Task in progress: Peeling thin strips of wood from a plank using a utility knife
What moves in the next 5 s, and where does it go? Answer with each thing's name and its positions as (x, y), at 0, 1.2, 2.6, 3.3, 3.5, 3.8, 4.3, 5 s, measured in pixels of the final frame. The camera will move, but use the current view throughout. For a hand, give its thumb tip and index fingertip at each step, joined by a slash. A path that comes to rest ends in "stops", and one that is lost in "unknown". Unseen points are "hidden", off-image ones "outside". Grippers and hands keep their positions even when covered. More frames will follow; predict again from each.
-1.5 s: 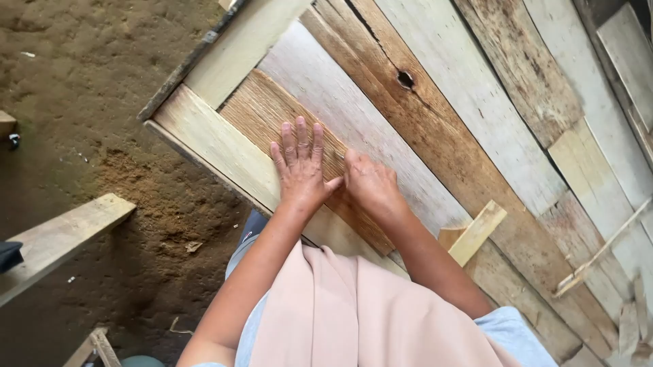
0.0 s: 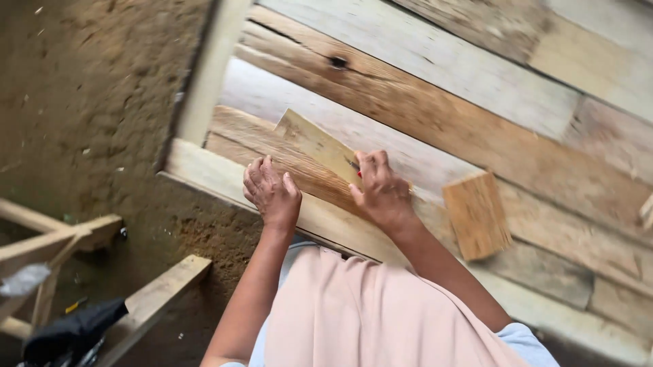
red utility knife: (361, 174) (335, 175) (306, 163) (302, 154) (310, 158) (322, 165) (317, 166) (338, 175)
short yellow wooden slat: (335, 156) (280, 153) (275, 150) (275, 152) (275, 151) (274, 156) (258, 151) (256, 151)
left hand: (288, 178)/(272, 157) (297, 167)/(249, 144) (304, 169)/(254, 137) (308, 169)/(260, 138) (307, 169)/(257, 137) (305, 171)/(254, 140) (324, 182)/(274, 146) (320, 179)/(267, 146)
right hand: (352, 187)/(359, 156) (328, 187)/(333, 159) (308, 159)/(310, 154) (308, 157)/(313, 159) (317, 159)/(322, 165) (331, 169)/(333, 171) (326, 169)/(329, 169) (350, 184)/(351, 184)

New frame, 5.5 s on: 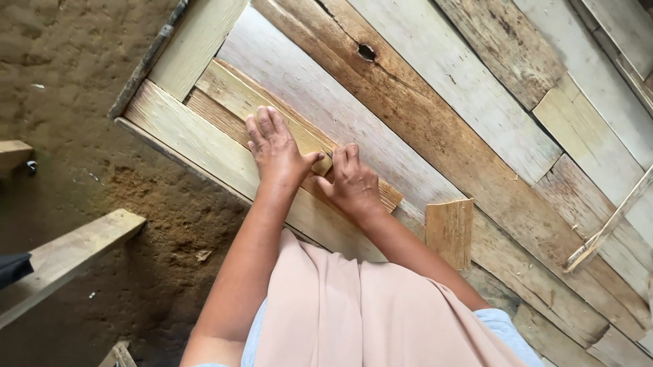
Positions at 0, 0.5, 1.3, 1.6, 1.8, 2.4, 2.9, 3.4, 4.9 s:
red utility knife: (332, 157) (371, 183) (393, 204) (394, 204) (399, 208) (398, 213) (398, 215) (397, 215) (342, 147)
short yellow wooden slat: (265, 118) (319, 154) (333, 164) (335, 159) (336, 160) (336, 162) (336, 163) (333, 164) (324, 154)
left hand: (320, 159)/(271, 108) (318, 153)/(280, 103) (318, 153)/(286, 104) (320, 153)/(288, 104) (320, 153)/(288, 104) (323, 154)/(291, 106) (323, 156)/(292, 107) (321, 157)/(291, 108) (330, 172)/(295, 124)
right hand: (318, 179)/(337, 154) (361, 203)/(379, 188) (374, 216)/(395, 193) (372, 213)/(395, 192) (382, 211)/(400, 195) (382, 209)/(387, 199) (384, 209)/(385, 202) (382, 211)/(384, 204) (339, 153)/(338, 136)

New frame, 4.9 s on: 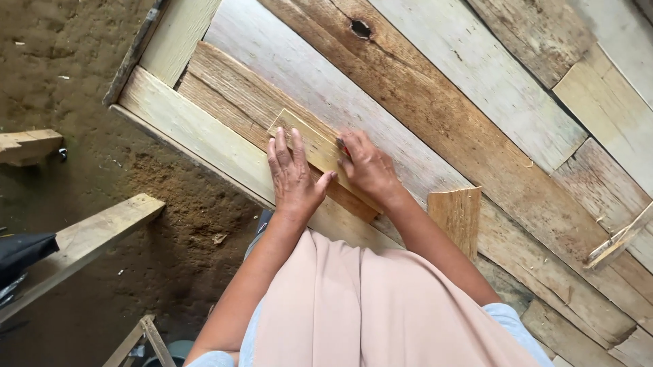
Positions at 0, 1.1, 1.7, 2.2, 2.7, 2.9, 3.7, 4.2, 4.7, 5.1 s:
red utility knife: (345, 151) (351, 152) (354, 150) (332, 132) (331, 120) (334, 122) (331, 157) (330, 158) (335, 160) (400, 159)
left hand: (334, 176)/(296, 130) (332, 181)/(294, 133) (333, 182)/(292, 132) (329, 182)/(294, 134) (330, 182)/(293, 134) (331, 181)/(294, 134) (320, 172)/(294, 132) (319, 171)/(298, 131) (320, 177)/(298, 130) (335, 181)/(296, 126)
right hand: (342, 157)/(340, 139) (344, 162)/(347, 147) (345, 163)/(346, 151) (327, 136)/(329, 126) (322, 137)/(325, 127) (322, 136)/(325, 125) (319, 170)/(332, 148) (320, 171)/(331, 146) (322, 169)/(334, 144) (385, 171)/(388, 164)

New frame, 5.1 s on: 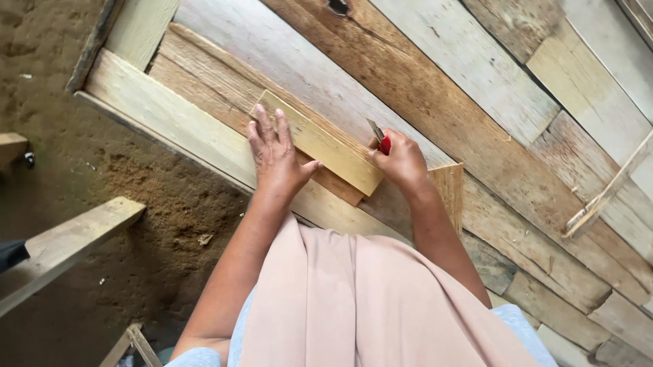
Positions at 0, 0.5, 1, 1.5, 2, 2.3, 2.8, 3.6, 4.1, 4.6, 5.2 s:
red utility knife: (385, 145) (395, 162) (391, 168) (371, 132) (295, 121) (298, 122) (322, 143) (355, 166) (367, 179) (382, 181) (355, 160)
short yellow wooden slat: (317, 143) (321, 142) (320, 143) (314, 143) (305, 142) stops
left hand: (320, 169)/(278, 112) (327, 162)/(279, 109) (327, 161)/(279, 108) (325, 162)/(275, 108) (313, 166)/(273, 113) (306, 166)/(272, 114) (314, 163)/(269, 115) (312, 159)/(267, 115) (308, 162)/(263, 118) (311, 164)/(263, 116) (317, 161)/(267, 110)
right hand: (370, 157)/(373, 150) (382, 178)/(389, 172) (382, 176)/(382, 171) (370, 145)/(371, 132) (301, 130)/(305, 128) (307, 133)/(309, 130) (327, 154)/(335, 153) (365, 179)/(365, 178) (379, 194)/(377, 192) (388, 199)/(390, 198) (360, 160)/(360, 160)

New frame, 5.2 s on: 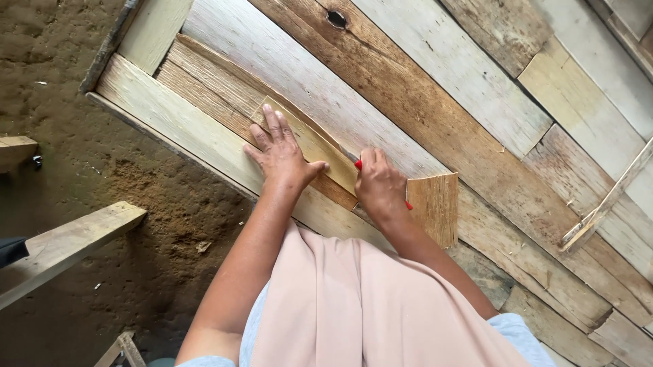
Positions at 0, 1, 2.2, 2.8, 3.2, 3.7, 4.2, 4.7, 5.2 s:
red utility knife: (360, 165) (301, 121) (290, 110) (305, 120) (330, 127) (338, 109) (433, 118) (369, 147) (371, 156)
short yellow wooden slat: (308, 149) (320, 154) (326, 153) (324, 154) (323, 149) (324, 149) (323, 148) (322, 160) (318, 171)
long thin brown wood strip: hidden hidden hidden hidden (269, 94) (277, 67) (412, 51) (417, 102) (417, 102)
whitish thin plank: (314, 93) (314, 93) (314, 93) (314, 93) (314, 93) (314, 93) (314, 93) (314, 93) (339, 130)
left hand: (324, 166)/(278, 115) (328, 171)/(290, 119) (334, 171)/(288, 117) (330, 169)/(288, 117) (329, 168)/(285, 115) (327, 169)/(283, 114) (330, 166)/(284, 116) (314, 129)/(282, 93) (313, 114)/(287, 80)
right hand: (365, 166)/(365, 166) (309, 126)/(306, 121) (299, 117)/(301, 115) (310, 128)/(314, 131) (332, 133)/(334, 131) (339, 119)/(344, 118) (419, 125)/(437, 115) (372, 161)/(374, 152) (372, 168)/(376, 162)

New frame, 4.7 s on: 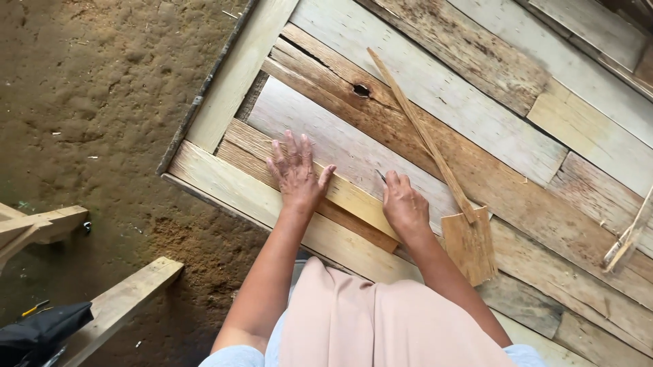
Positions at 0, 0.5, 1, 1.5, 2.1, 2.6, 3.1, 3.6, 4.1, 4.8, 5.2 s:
red utility knife: (384, 179) (387, 186) (347, 165) (345, 163) (344, 164) (374, 175) (391, 194) (376, 210) (459, 176) (372, 204) (375, 186)
short yellow wooden slat: (342, 194) (339, 204) (339, 204) (339, 204) (339, 204) (339, 204) (339, 204) (346, 198) (426, 155) (435, 158) (435, 158)
whitish thin plank: (353, 159) (357, 167) (362, 175) (359, 173) (354, 170) (350, 155) (340, 145) (350, 149) stops
left hand: (333, 167)/(304, 139) (332, 155)/(307, 128) (323, 150)/(312, 125) (320, 147)/(310, 120) (330, 151)/(313, 120) (334, 153)/(325, 123) (360, 170)/(353, 136) (322, 216)/(301, 178) (341, 194)/(321, 168) (349, 201)/(328, 169) (353, 203)/(320, 166)
right hand: (388, 191)/(389, 183) (389, 198)/(392, 192) (351, 173)/(353, 165) (350, 172)/(351, 167) (345, 170)/(350, 166) (371, 180)/(375, 172) (384, 201)/(393, 188) (367, 222)/(377, 203) (444, 180)/(460, 169) (367, 212)/(370, 192) (370, 191)/(375, 180)

